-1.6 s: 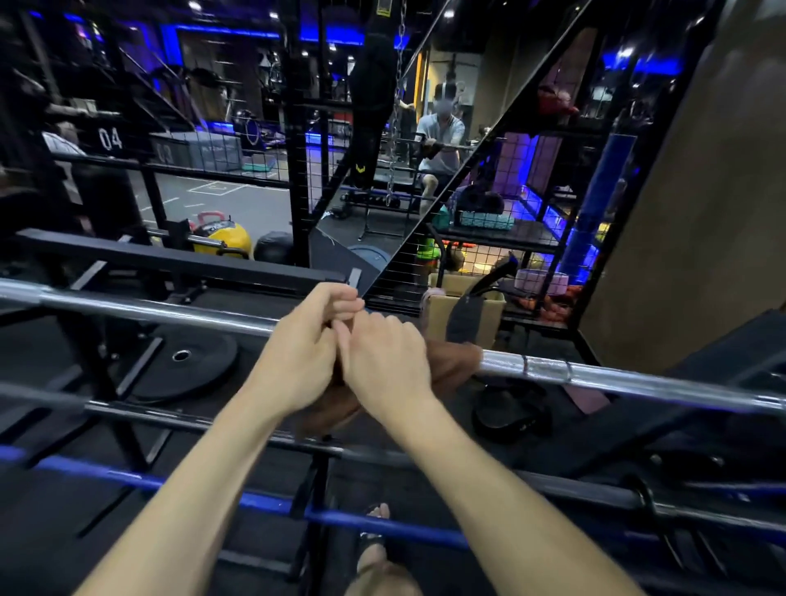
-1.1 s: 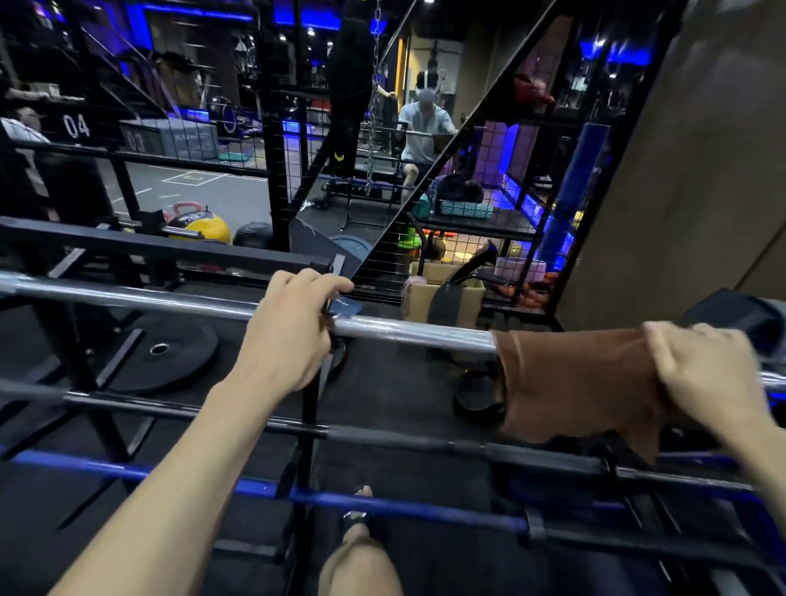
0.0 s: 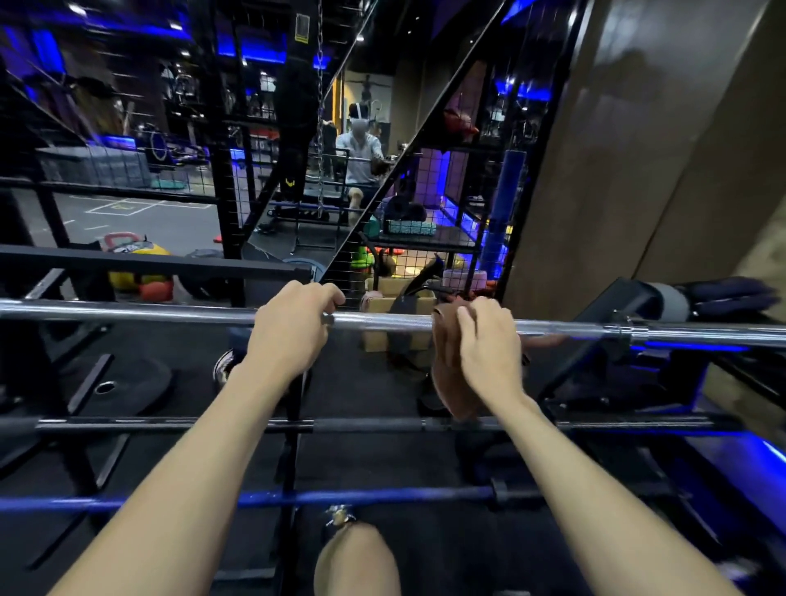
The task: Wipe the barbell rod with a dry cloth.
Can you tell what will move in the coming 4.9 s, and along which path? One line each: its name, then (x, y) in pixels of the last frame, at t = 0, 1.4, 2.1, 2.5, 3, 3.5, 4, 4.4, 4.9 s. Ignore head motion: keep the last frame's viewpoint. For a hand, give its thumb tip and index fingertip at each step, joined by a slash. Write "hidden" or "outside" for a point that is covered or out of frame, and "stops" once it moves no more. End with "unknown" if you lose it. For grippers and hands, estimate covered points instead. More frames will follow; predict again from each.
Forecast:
brown cloth: (457, 356) (382, 434) (348, 449) (445, 432) (391, 439) (455, 429) (437, 518) (448, 479) (471, 543)
left hand: (313, 315)/(340, 294) (331, 401)/(326, 391) (290, 393)/(303, 399) (302, 391)/(309, 404) (307, 394)/(308, 405) (334, 412)/(334, 409) (359, 507)/(369, 506) (346, 517)/(357, 515) (333, 510)/(320, 494)
right hand: (464, 313)/(466, 329) (326, 430)/(324, 409) (324, 428)/(336, 408) (417, 423)/(430, 409) (402, 404)/(404, 412) (479, 417)/(469, 414) (443, 473)/(438, 473) (468, 456)/(465, 452) (470, 511)/(474, 483)

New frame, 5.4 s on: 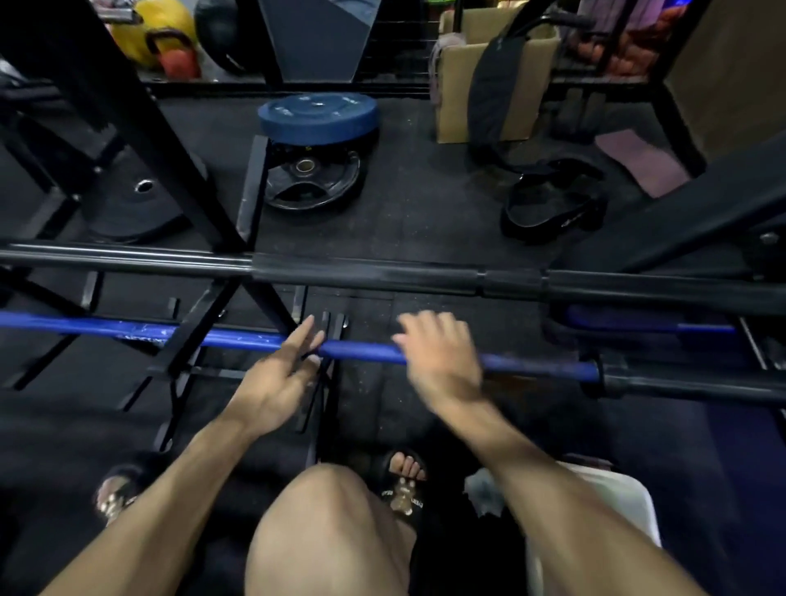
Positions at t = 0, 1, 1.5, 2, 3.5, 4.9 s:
brown cloth: (497, 391) (275, 400) (2, 406) outside outside outside
left hand: (313, 359)/(314, 318) (129, 437)/(127, 420) (51, 442)/(66, 390) outside unknown
right hand: (400, 331)/(411, 322) (279, 313)/(267, 348) outside (1, 275)/outside unknown

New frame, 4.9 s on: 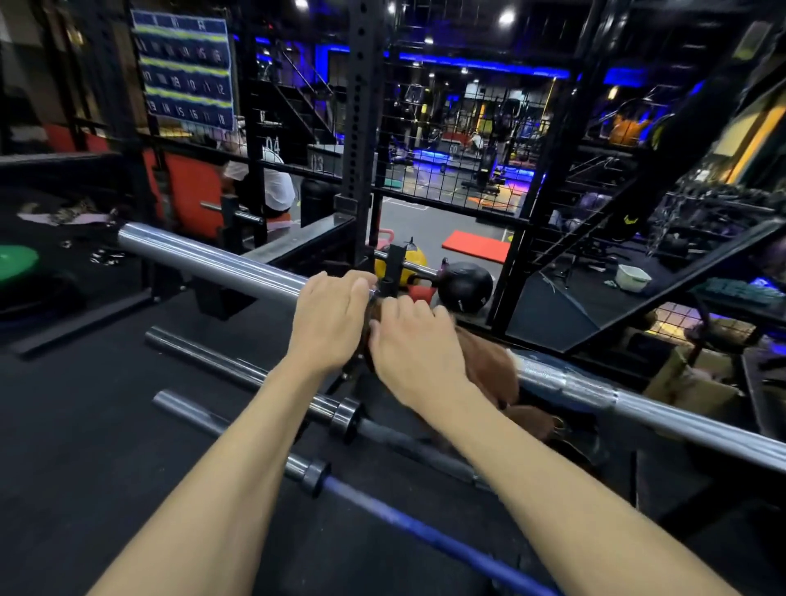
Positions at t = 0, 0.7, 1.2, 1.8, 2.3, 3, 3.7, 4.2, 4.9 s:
brown cloth: (473, 375) (410, 371) (675, 481) (544, 424) (619, 436) (382, 462) (399, 472) (379, 449) (407, 464)
left hand: (353, 274)/(373, 283) (343, 275)/(363, 283) (352, 280)/(365, 285) (406, 316)/(402, 330) (364, 382)/(379, 366) (339, 406)/(349, 396) (333, 400)/(350, 396) (332, 405)/(348, 397) (340, 408)/(353, 400)
right hand: (383, 325)/(400, 326) (402, 325)/(430, 330) (720, 409)/(718, 442) (564, 366)/(592, 390) (627, 444)/(617, 420) (360, 444)/(383, 417) (415, 435)/(424, 448) (358, 434)/(369, 433) (407, 465)/(395, 458)

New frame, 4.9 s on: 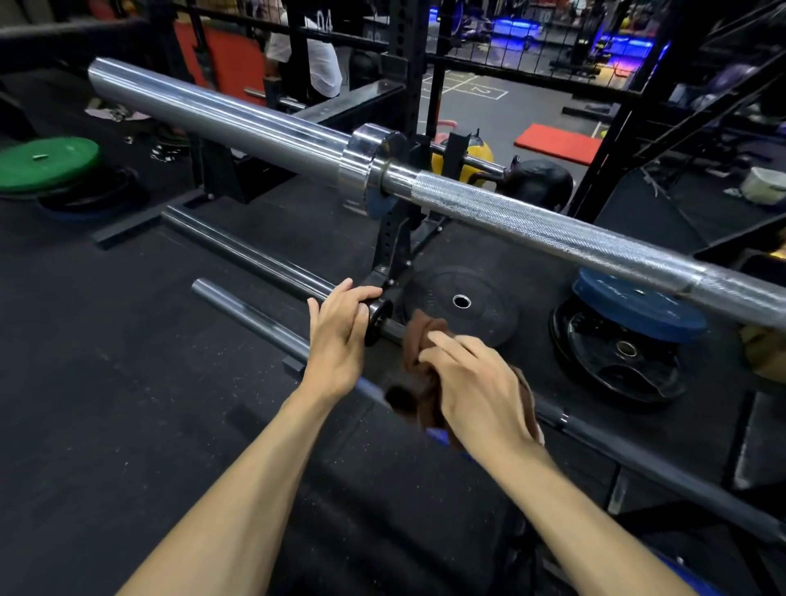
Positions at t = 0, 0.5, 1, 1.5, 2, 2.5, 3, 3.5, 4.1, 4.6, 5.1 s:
brown cloth: (436, 375) (558, 450) (507, 394) (385, 404) (373, 428) (387, 400) (497, 475) (445, 450) (392, 417) (562, 499) outside
left hand: (360, 304)/(378, 297) (363, 306)/(379, 296) (341, 318)/(349, 297) (336, 395)/(347, 384) (347, 378)/(358, 359) (352, 374)/(358, 358) (357, 374)/(360, 362) (342, 375)/(353, 359) (351, 381)/(355, 359) (442, 443)/(431, 420) (569, 591)/(570, 543)
right hand: (435, 377)/(422, 366) (604, 421)/(613, 434) (488, 410)/(477, 390) (401, 360)/(394, 362) (388, 401)/(406, 416) (364, 398)/(374, 389) (463, 436)/(469, 450) (446, 452)/(464, 437) (398, 407)/(415, 415) (540, 492)/(533, 490) (628, 576)/(590, 567)

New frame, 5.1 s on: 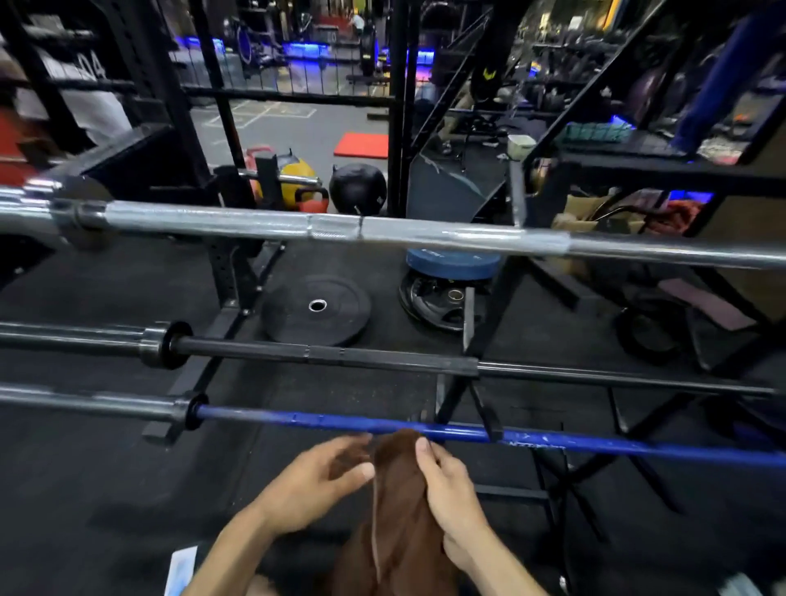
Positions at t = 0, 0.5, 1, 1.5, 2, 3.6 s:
brown cloth: (399, 516) outside (686, 219) (638, 252) (656, 244) (630, 402)
left hand: (369, 468)/(372, 439) (586, 430)/(623, 411) (577, 256)/(565, 225) (581, 264)/(597, 192) (569, 262)/(598, 202) (472, 387)/(462, 341)
right hand: (413, 440)/(397, 449) outside/(778, 395) (636, 225)/(611, 194) (640, 254)/(647, 231) (593, 251)/(591, 239) (647, 349)/(653, 375)

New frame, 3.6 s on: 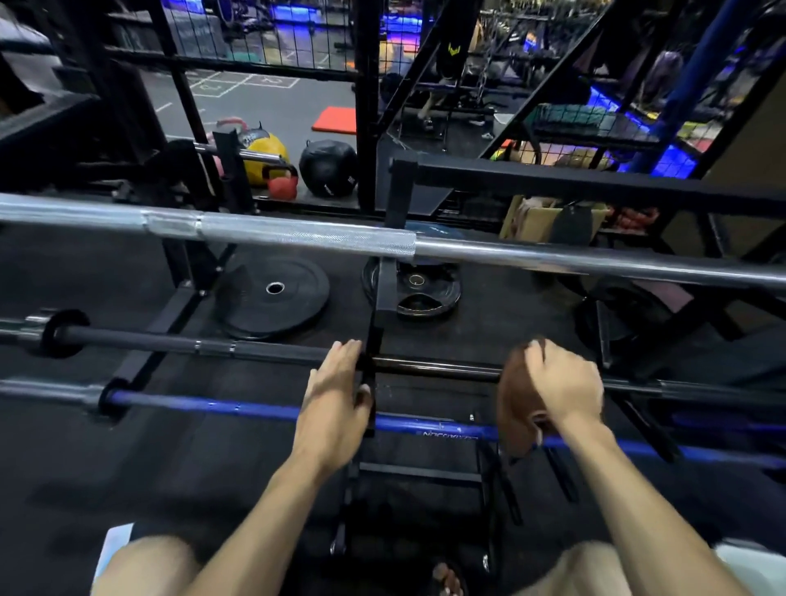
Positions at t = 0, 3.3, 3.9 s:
brown cloth: (521, 399) (520, 441) outside
left hand: (357, 384)/(352, 337) (374, 468)/(391, 441) outside
right hand: (540, 348)/(546, 374) (527, 434)/(520, 431) outside

